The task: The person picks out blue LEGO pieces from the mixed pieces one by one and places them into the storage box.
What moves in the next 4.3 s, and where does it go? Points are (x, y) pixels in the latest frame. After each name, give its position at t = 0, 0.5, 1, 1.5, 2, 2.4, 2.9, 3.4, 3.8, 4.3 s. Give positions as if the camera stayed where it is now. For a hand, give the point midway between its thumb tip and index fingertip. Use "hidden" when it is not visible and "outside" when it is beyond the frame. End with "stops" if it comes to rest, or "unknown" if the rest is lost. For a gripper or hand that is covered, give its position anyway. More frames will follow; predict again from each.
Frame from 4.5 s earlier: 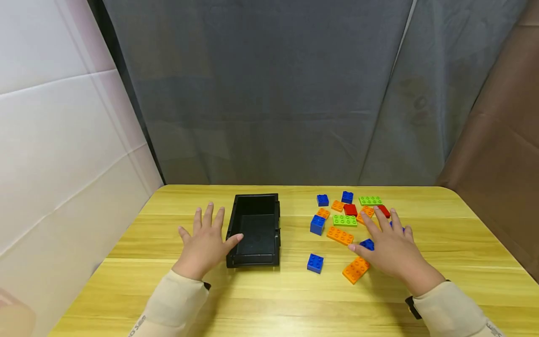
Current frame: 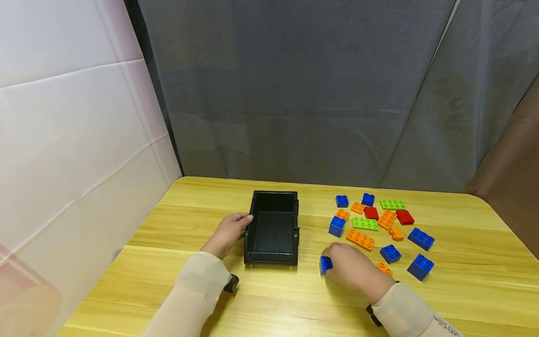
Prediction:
small blue LEGO brick: (326, 265) (324, 261) (315, 264) (304, 263) (288, 259) (281, 256) (273, 249) (265, 243) (263, 240) (261, 239)
right hand: (315, 267) (310, 262) (299, 265) (288, 263) (273, 258) (264, 254) (257, 247) (251, 241) (251, 240) (249, 236)

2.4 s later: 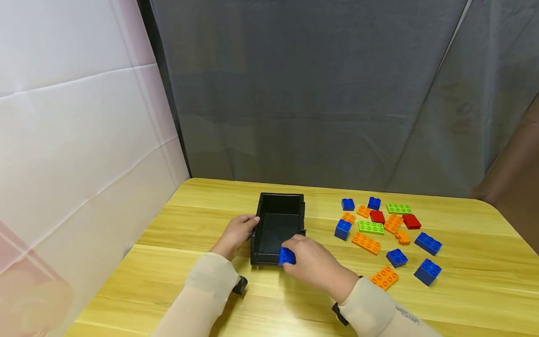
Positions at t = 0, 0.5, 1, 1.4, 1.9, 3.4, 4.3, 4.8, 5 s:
small blue LEGO brick: (287, 256) (279, 250) (272, 244) (270, 241) (268, 240) (264, 244) stops
right hand: (270, 255) (264, 247) (258, 242) (257, 240) (256, 237) (253, 245) stops

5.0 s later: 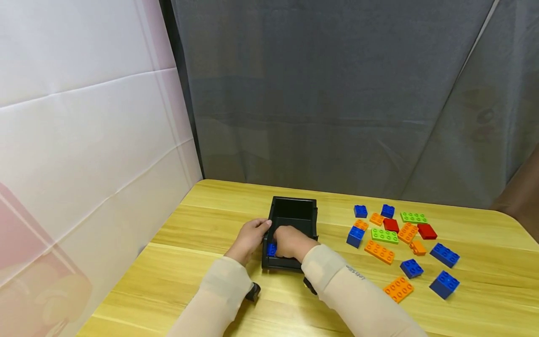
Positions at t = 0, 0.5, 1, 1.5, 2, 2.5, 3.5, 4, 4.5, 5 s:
right hand: (265, 251) (264, 252) (264, 253) (264, 253) (263, 252) (262, 245) (266, 237) (268, 231) (274, 224) (284, 219)

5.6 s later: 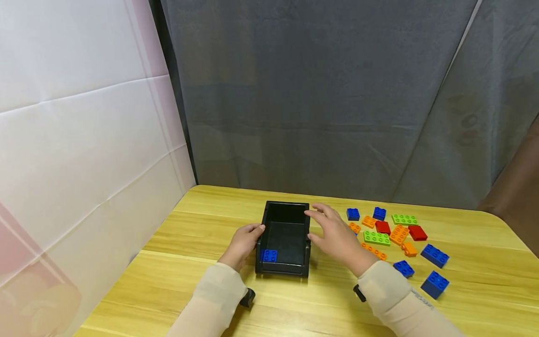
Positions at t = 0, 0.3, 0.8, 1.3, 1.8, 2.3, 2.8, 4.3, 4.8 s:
right hand: (294, 222) (301, 222) (310, 223) (320, 225) (327, 227) (331, 231) (332, 233) stops

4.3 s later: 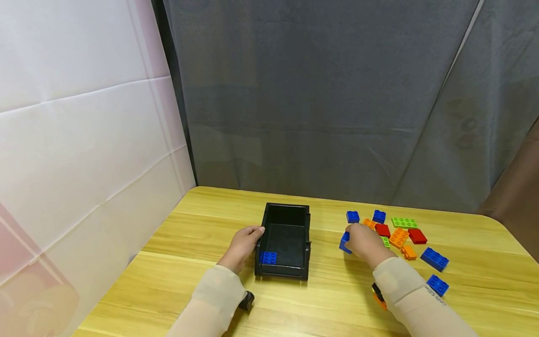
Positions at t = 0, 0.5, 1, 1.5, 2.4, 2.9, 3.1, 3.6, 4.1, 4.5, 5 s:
tall blue LEGO brick: (345, 242) (345, 242) (344, 241) (341, 237) (336, 232) (332, 229) (327, 230) (317, 232) (305, 235) (297, 239) (291, 242)
right hand: (334, 238) (335, 238) (332, 235) (329, 233) (323, 226) (318, 224) (314, 225) (304, 226) (290, 231) (283, 234) (276, 239)

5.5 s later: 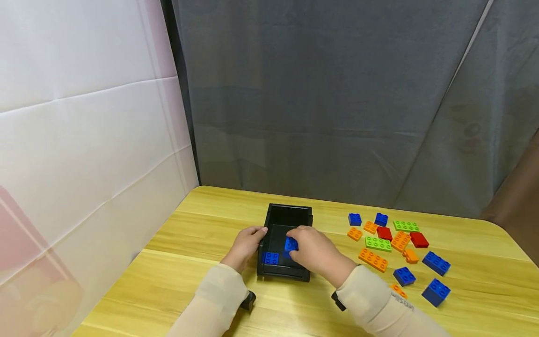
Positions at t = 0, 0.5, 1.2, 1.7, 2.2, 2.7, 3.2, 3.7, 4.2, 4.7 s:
tall blue LEGO brick: (291, 246) (288, 250) (286, 253) (283, 254) (282, 255) stops
right hand: (277, 244) (274, 248) (273, 251) (271, 253) (270, 253) (270, 254) (269, 254) (270, 255) stops

